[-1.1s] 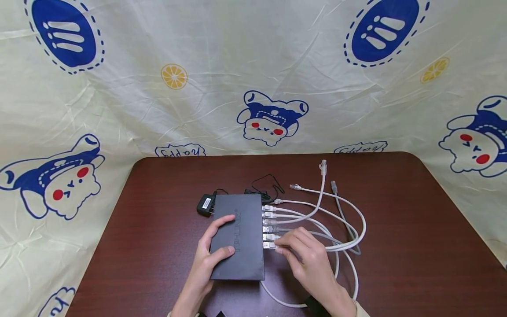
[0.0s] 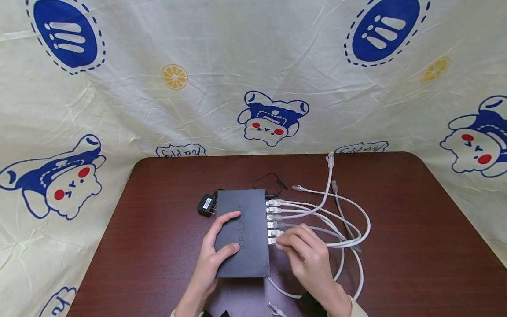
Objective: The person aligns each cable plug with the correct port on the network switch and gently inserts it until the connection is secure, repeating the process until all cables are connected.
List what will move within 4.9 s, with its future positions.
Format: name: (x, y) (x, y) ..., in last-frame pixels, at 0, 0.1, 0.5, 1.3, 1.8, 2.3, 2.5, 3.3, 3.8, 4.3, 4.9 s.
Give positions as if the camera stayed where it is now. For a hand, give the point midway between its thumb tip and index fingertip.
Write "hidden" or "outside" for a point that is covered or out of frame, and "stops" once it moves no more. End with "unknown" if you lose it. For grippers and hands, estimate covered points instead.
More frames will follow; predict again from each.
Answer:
dark gray network switch: (242, 233) (243, 233) (249, 230) (254, 226) (255, 227) (256, 227) (256, 229) (256, 233) stops
white ethernet cable: (368, 232) (367, 231) (369, 219) (362, 214) stops
left hand: (249, 228) (250, 228) (256, 226) (260, 222) (260, 222) (259, 222) (257, 223) (252, 227) stops

